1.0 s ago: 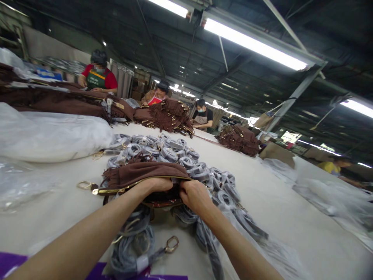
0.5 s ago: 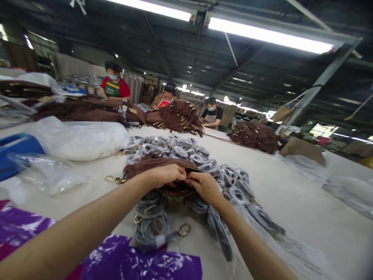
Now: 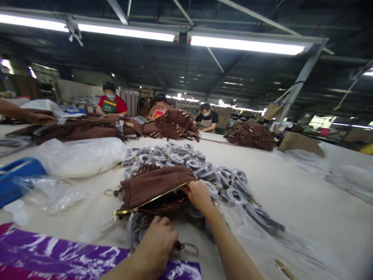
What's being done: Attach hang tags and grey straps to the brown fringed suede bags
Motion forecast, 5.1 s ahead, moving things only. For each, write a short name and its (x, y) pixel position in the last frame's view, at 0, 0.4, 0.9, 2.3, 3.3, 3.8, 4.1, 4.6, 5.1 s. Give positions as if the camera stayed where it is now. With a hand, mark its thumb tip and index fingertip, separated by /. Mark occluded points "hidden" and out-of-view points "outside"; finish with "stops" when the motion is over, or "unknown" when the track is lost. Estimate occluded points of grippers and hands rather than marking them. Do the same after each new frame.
brown fringed suede bag: (156, 189) (153, 192) (156, 182) (150, 181) (158, 180) (158, 180) (156, 183) (153, 188) (152, 187)
coiled grey strap: (149, 235) (187, 222) (160, 210) (173, 196) (185, 226) (183, 222) (182, 220) (180, 216) (180, 214)
left hand: (173, 245)/(173, 247) (184, 221)/(185, 221) (168, 183)/(171, 188) (169, 174)/(171, 183) (187, 187)/(182, 198) unknown

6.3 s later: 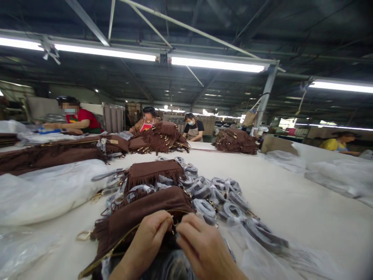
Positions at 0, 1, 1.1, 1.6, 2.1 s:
brown fringed suede bag: (141, 218) (152, 211) (153, 214) (149, 225) hidden
coiled grey strap: (174, 266) outside outside outside outside
left hand: (172, 216)/(170, 232) (145, 221)/(147, 231) (133, 231)/(140, 233) outside unknown

